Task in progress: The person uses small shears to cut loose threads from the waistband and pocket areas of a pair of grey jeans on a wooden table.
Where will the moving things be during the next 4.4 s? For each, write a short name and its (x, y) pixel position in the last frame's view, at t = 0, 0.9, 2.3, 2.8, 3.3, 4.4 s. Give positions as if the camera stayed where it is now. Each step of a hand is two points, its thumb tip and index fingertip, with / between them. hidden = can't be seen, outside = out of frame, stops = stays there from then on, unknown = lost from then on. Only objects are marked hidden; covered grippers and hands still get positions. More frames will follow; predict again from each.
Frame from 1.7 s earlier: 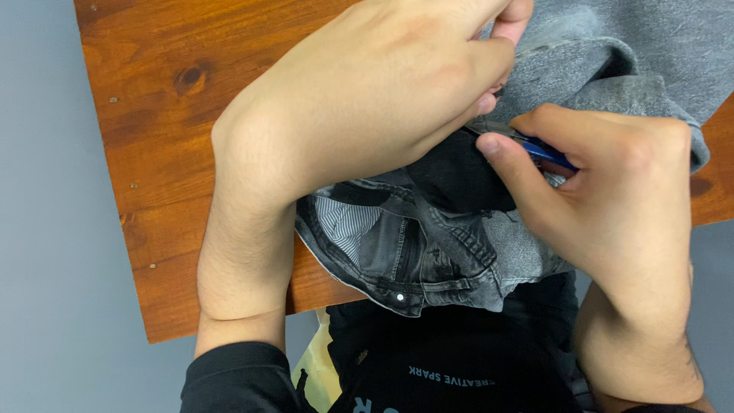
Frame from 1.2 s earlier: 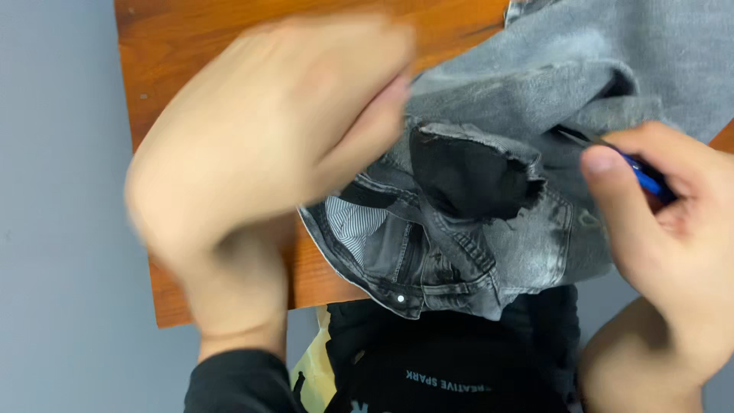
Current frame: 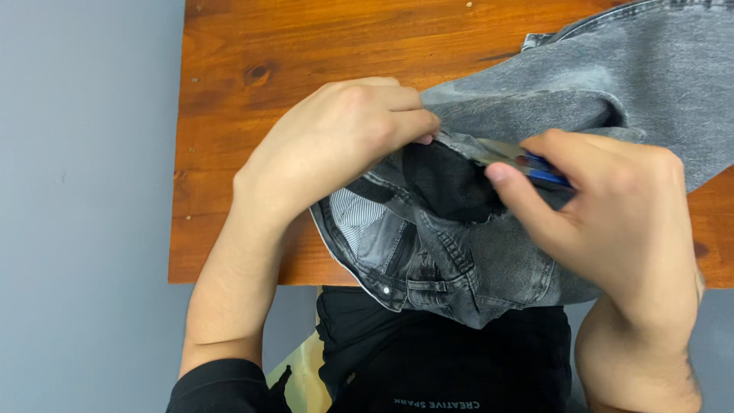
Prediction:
grey denim jeans: (539, 120) (499, 105) (482, 178) (503, 141) (163, 182) (446, 170)
small blue-handled thread shears: (531, 168) (488, 143) (471, 129) (679, 120) outside (581, 282)
left hand: (398, 147)/(411, 146) (400, 111)/(393, 127) (399, 105)/(385, 121) (377, 147)/(380, 164) (473, 165)/(489, 178) (391, 223)/(399, 206)
right hand: (502, 166)/(527, 171) (467, 145)/(503, 170) (450, 133)/(500, 151) (618, 156)/(647, 145) outside (541, 270)/(555, 282)

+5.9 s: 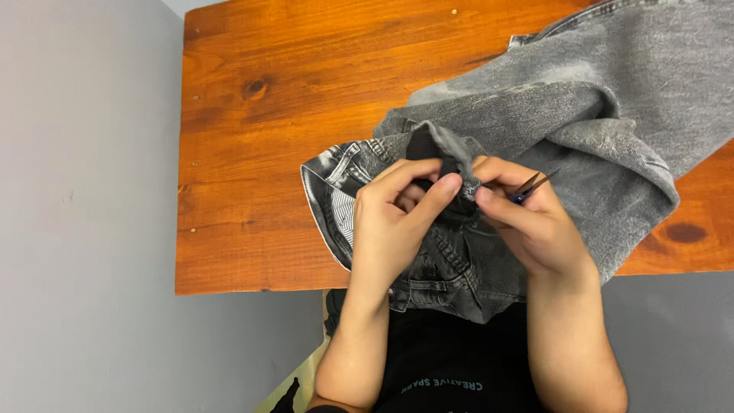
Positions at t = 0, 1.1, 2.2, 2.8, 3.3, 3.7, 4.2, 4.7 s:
grey denim jeans: (533, 138) (526, 144) (512, 155) (515, 147) (507, 158) (511, 161) (506, 155) (497, 154)
small blue-handled thread shears: (523, 193) (515, 214) (468, 240) (492, 194) (456, 220) (461, 213) (455, 225) (464, 240)
left hand: (457, 185)/(448, 176) (444, 214)/(433, 206) (391, 244)/(396, 238) (399, 216)/(402, 202) (405, 223)/(391, 219) (396, 243)/(399, 243) (399, 228)/(389, 233) (382, 233)/(386, 230)
right hand: (479, 196)/(473, 208) (456, 202)/(449, 204) (419, 225)/(419, 229) (447, 188)/(439, 203) (415, 203)/(414, 224) (423, 192)/(421, 218) (413, 208)/(412, 226) (421, 250)/(436, 235)

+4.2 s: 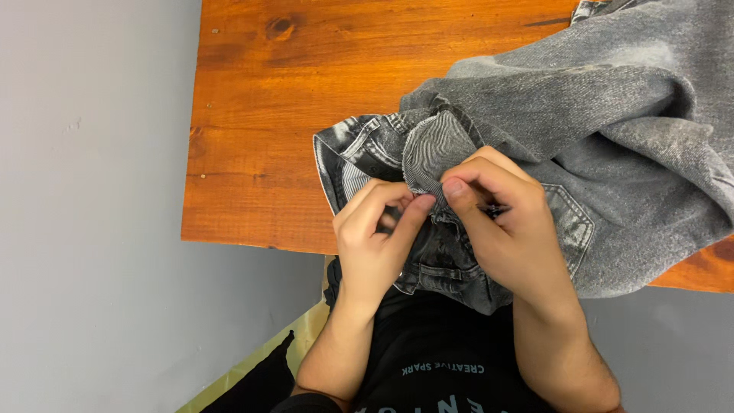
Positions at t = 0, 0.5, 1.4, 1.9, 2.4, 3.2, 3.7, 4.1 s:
grey denim jeans: (550, 138) (536, 137) (525, 141) (527, 140) (527, 141) (524, 139) (530, 128) (554, 127)
small blue-handled thread shears: (493, 209) (500, 226) (487, 197) (485, 189) (463, 194) (466, 193) (526, 192) (521, 164)
left hand: (428, 203)/(416, 208) (406, 206)/(411, 204) (434, 201)/(430, 193) (435, 193)/(436, 194) (438, 207)/(440, 208) (440, 210)/(440, 209) (455, 195)/(442, 178) (450, 200)/(441, 171)
right hand: (449, 184)/(445, 203) (449, 230)/(469, 216) (510, 199)/(561, 254) (506, 194)/(557, 249) (482, 196)/(539, 245) (487, 193)/(543, 245) (464, 202)/(497, 172) (470, 164)/(469, 176)

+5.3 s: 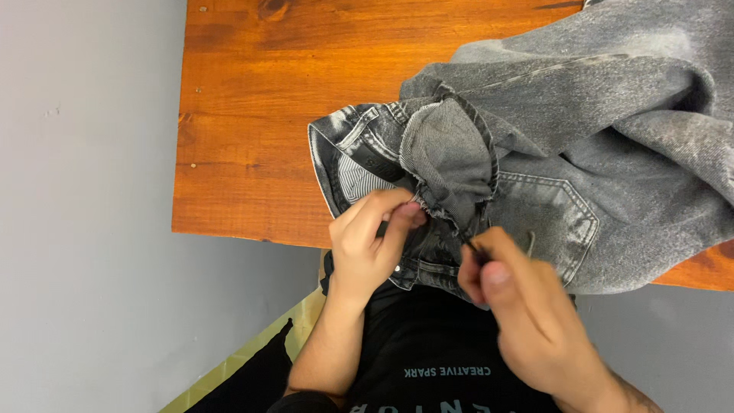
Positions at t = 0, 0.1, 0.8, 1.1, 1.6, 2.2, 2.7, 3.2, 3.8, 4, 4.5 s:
grey denim jeans: (539, 138) (537, 141) (544, 147) (542, 147) (544, 148) (548, 153) (548, 153) (577, 143) (565, 143) (563, 118) (541, 148)
small blue-handled thread shears: (478, 254) (457, 247) (426, 217) (420, 212) (412, 213) (473, 220) (532, 226) (447, 144) (453, 151) (479, 146) (475, 224)
left hand: (411, 206)/(415, 210) (406, 208)/(412, 214) (403, 207)/(406, 220) (401, 206)/(401, 222) (396, 207)/(394, 224) (639, 404)/(660, 402) (464, 260)/(436, 254) (398, 202)/(400, 195) (431, 218)/(420, 212) (432, 214)/(435, 223) (428, 223)/(428, 221)
right hand: (496, 259)/(474, 283) (475, 255)/(454, 282) (437, 228)/(417, 261) (427, 224)/(443, 275) (421, 224)/(440, 275) (649, 344)/(639, 330) (478, 243)/(498, 190) (397, 158)/(472, 181) (399, 151)/(480, 177) (444, 159)/(454, 169) (489, 230)/(520, 263)

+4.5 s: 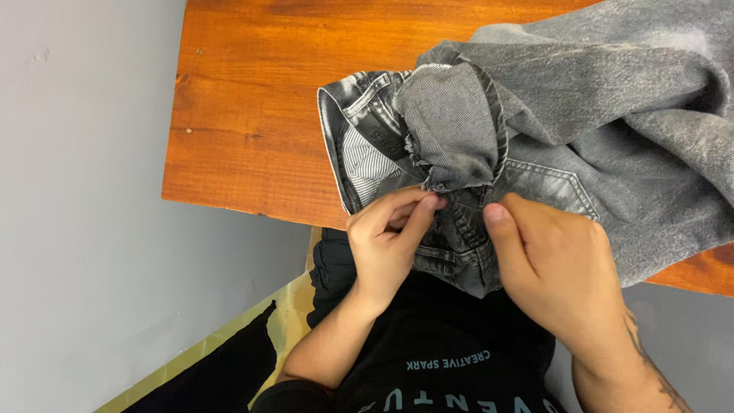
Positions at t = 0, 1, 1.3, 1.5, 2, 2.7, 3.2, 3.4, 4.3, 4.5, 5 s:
grey denim jeans: (550, 138) (559, 140) (559, 140) (567, 137) (594, 123) (566, 132) (559, 131) (554, 135) (550, 140) (548, 137) (556, 140)
small blue-handled thread shears: (478, 209) (605, 238) (642, 246) (552, 192) (539, 166) (485, 269) (508, 217) (476, 227) (457, 233) (449, 225) (466, 238)
left hand: (432, 204)/(432, 202) (619, 368)/(640, 339) (528, 256)/(515, 253) (475, 201)/(487, 183) (500, 161)/(495, 142) (466, 199)/(454, 241) (459, 206)/(460, 220) (445, 214)/(448, 223) (435, 220)/(441, 235) (436, 222)/(437, 240) (429, 228)/(435, 243)

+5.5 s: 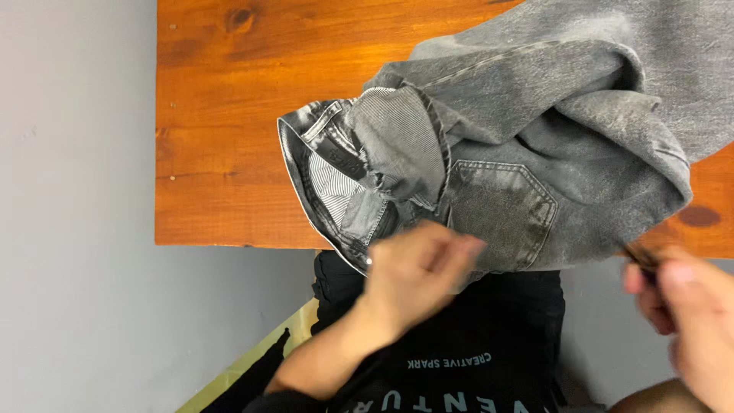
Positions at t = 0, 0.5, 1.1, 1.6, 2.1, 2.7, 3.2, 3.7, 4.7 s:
small blue-handled thread shears: (646, 263) (480, 226) (479, 225) (466, 224) hidden hidden (496, 226) (489, 226) (617, 206)
left hand: (480, 258)/(462, 264) (437, 206)/(402, 241) (415, 219)/(421, 220) (413, 224)/(420, 228) (544, 300)/(556, 276) (448, 205)/(437, 230) (432, 227)/(435, 229) (430, 227)/(434, 234) (413, 245)/(419, 244)
right hand: (662, 266)/(612, 293) (500, 228)/(496, 270) (452, 220)/(483, 251) (433, 216)/(482, 244) unknown

